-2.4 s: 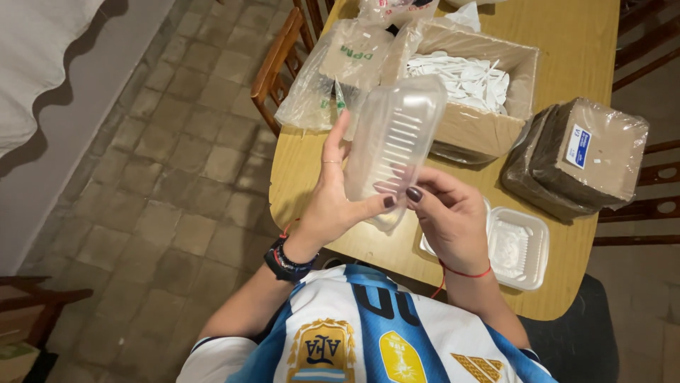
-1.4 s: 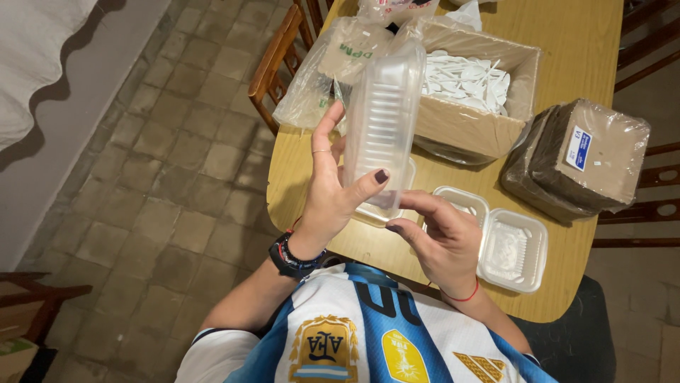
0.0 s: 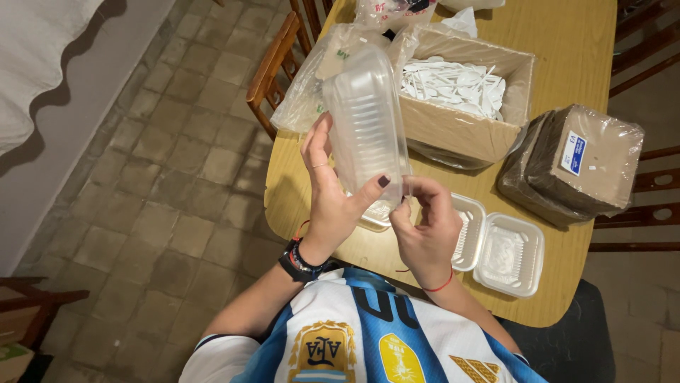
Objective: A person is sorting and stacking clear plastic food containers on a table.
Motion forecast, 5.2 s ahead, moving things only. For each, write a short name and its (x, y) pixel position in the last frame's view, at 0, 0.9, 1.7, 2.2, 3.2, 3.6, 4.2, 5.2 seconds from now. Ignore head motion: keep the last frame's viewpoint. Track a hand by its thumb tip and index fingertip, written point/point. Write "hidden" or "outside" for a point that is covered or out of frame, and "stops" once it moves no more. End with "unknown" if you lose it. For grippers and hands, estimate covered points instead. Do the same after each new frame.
small bunch of clear plastic containers: (364, 128) (320, 118) (335, 123) (366, 124) (365, 135) (373, 144) (387, 143) (371, 135)
clear plastic container: (385, 123) (387, 178) hidden hidden hidden hidden hidden hidden
left hand: (386, 178)/(321, 119) (331, 153)/(290, 116) (343, 160)/(302, 118) (369, 170)/(329, 114) (373, 185)/(330, 123) (376, 197)/(340, 126) (385, 206)/(352, 125) (386, 195)/(378, 191)
right hand: (399, 200)/(407, 181) (364, 205)/(363, 200) (369, 186)/(371, 177) (382, 214)/(387, 193) (379, 220)/(391, 207) (380, 231)/(388, 215) (384, 224)/(393, 209) (399, 192)/(400, 183)

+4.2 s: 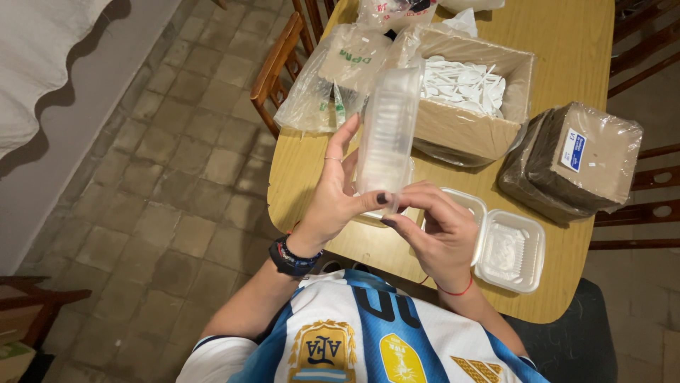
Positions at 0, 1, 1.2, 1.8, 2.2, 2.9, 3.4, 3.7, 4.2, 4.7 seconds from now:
small bunch of clear plastic containers: (389, 136) (372, 129) (382, 126) (384, 127) (373, 125) (324, 110) (407, 145) (389, 179) (383, 187) hidden
stack of clear plastic containers: (382, 189) (382, 189) (382, 189) (382, 189) (382, 189) (382, 189) (382, 189) (382, 189) (386, 187) (354, 195)
clear plastic container: hidden hidden hidden (401, 128) (428, 124) (381, 181) hidden hidden hidden hidden
left hand: (387, 198)/(354, 118) (387, 188)/(380, 185) (383, 190)/(384, 185) (376, 185)/(375, 185) (356, 167)/(351, 166) (292, 152)/(296, 154) (356, 180)/(357, 183) (349, 199)/(345, 200) (346, 201)/(339, 198) (323, 211)/(322, 208)
right hand: (386, 217)/(395, 201) (400, 186)/(402, 177) (394, 186)/(398, 177) (396, 188)/(399, 178) (428, 177)/(436, 167) (364, 213)/(359, 201) (437, 169)/(438, 158) (407, 198)/(426, 181) (401, 205)/(419, 191) (369, 216)/(381, 214)

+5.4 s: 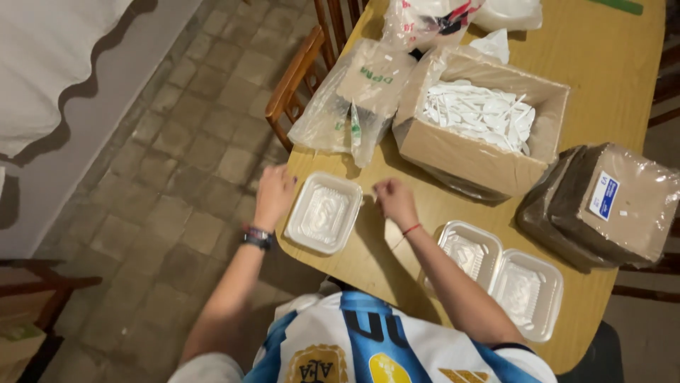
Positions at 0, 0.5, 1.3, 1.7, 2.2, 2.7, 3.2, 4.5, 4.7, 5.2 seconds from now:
stack of clear plastic containers: (323, 213) (323, 213) (323, 213) (323, 213) (323, 213) (323, 213) (335, 165) (323, 163) stops
stack of clear plastic containers: (464, 261) (464, 261) (464, 261) (464, 261) (464, 261) (464, 261) (464, 261) (466, 233) (442, 204) (374, 155)
plastic DPM bag of brown trays: (356, 98) (379, 93) (378, 86) (376, 82) (377, 88) (368, 86) stops
left hand: (294, 178)/(289, 169) (351, 96)/(347, 106) (359, 92)/(355, 94) (356, 88)/(354, 89) (353, 98)/(354, 96) (329, 134)/(313, 115) (305, 166)/(306, 160) (417, 244)/(412, 234) (441, 232)/(432, 197) (374, 197)/(364, 160)
right hand: (377, 184)/(377, 191) (386, 125)/(378, 136) (388, 109)/(376, 124) (383, 117)/(378, 127) (359, 149)/(366, 130) (372, 193)/(382, 188) (358, 173)/(358, 169) (457, 269)/(461, 262) (455, 258)/(458, 248) (448, 214)/(442, 200)

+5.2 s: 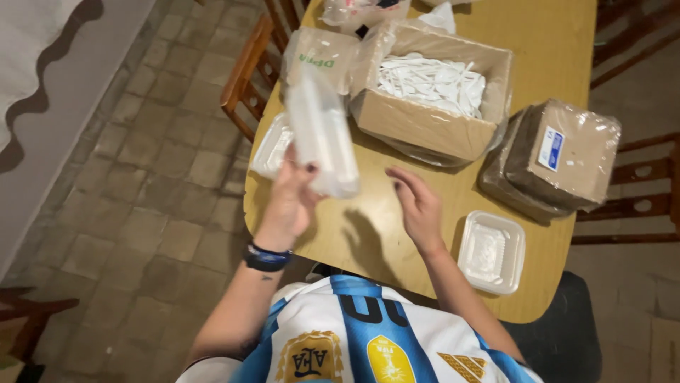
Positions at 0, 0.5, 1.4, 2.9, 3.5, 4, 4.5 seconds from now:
stack of clear plastic containers: (321, 133) (223, 176) (310, 132) (303, 130) (313, 129) (325, 140) (344, 141)
left hand: (316, 170)/(307, 136) (216, 211)/(205, 176) (315, 192)/(280, 120) (313, 191)/(261, 116) (326, 184)/(269, 114) (333, 181)/(277, 133) (346, 201)/(342, 199)
right hand: (399, 183)/(393, 171) (319, 188)/(325, 152) (337, 237)/(342, 203) (342, 208)/(342, 192) (360, 200)/(357, 184) (365, 193)/(364, 177) (354, 204)/(366, 201)

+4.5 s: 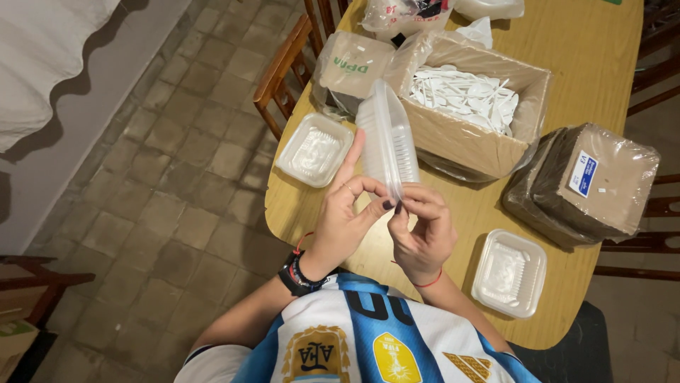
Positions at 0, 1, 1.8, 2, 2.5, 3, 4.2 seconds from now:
stack of clear plastic containers: (388, 141) (390, 144) (434, 158) (459, 156) (456, 187) (453, 196) (427, 208)
clear plastic container: hidden hidden hidden (402, 157) (323, 146) (320, 146) (324, 150)
left hand: (389, 200)/(385, 199) (375, 188)/(374, 185) (419, 204)/(415, 202) (376, 183)/(376, 180) (274, 154)/(278, 156) (277, 156)/(280, 164) (311, 159)/(317, 141)
right hand: (396, 205)/(410, 203) (418, 190)/(421, 178) (435, 210)/(441, 202) (472, 201)/(483, 193) (502, 213)/(516, 206) (498, 222)/(511, 214) (470, 230)/(481, 219)

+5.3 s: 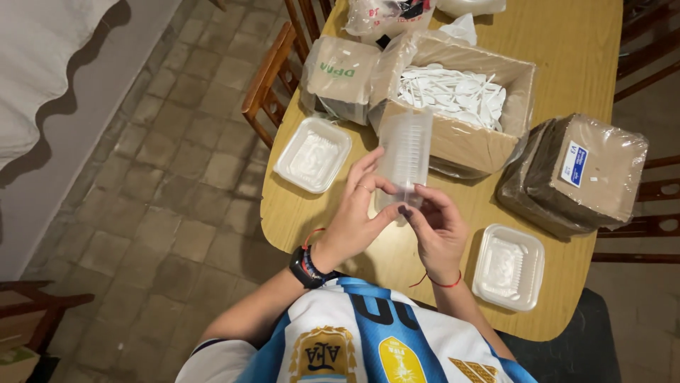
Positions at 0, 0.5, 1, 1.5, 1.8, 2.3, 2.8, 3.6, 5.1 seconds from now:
stack of clear plastic containers: (405, 157) (415, 153) (440, 178) (423, 189) (415, 192) (417, 200) (409, 156) (405, 155) (406, 140)
clear plastic container: hidden (378, 148) (310, 150) (312, 150) (315, 152) (314, 154) hidden hidden hidden
left hand: (403, 207)/(391, 192) (373, 189)/(365, 187) (271, 156)/(273, 158) (278, 160)/(270, 168) (297, 161)/(288, 139) (313, 176)/(329, 160) (407, 211)/(402, 201) (403, 206)/(400, 205) (391, 195)/(390, 189)
right hand: (408, 210)/(419, 190) (410, 211)/(419, 194) (456, 213)/(469, 198) (441, 225)/(451, 209) (432, 227)/(440, 210) (433, 236)/(440, 219) (412, 214)/(433, 181) (403, 218)/(420, 185) (410, 194)/(425, 178)

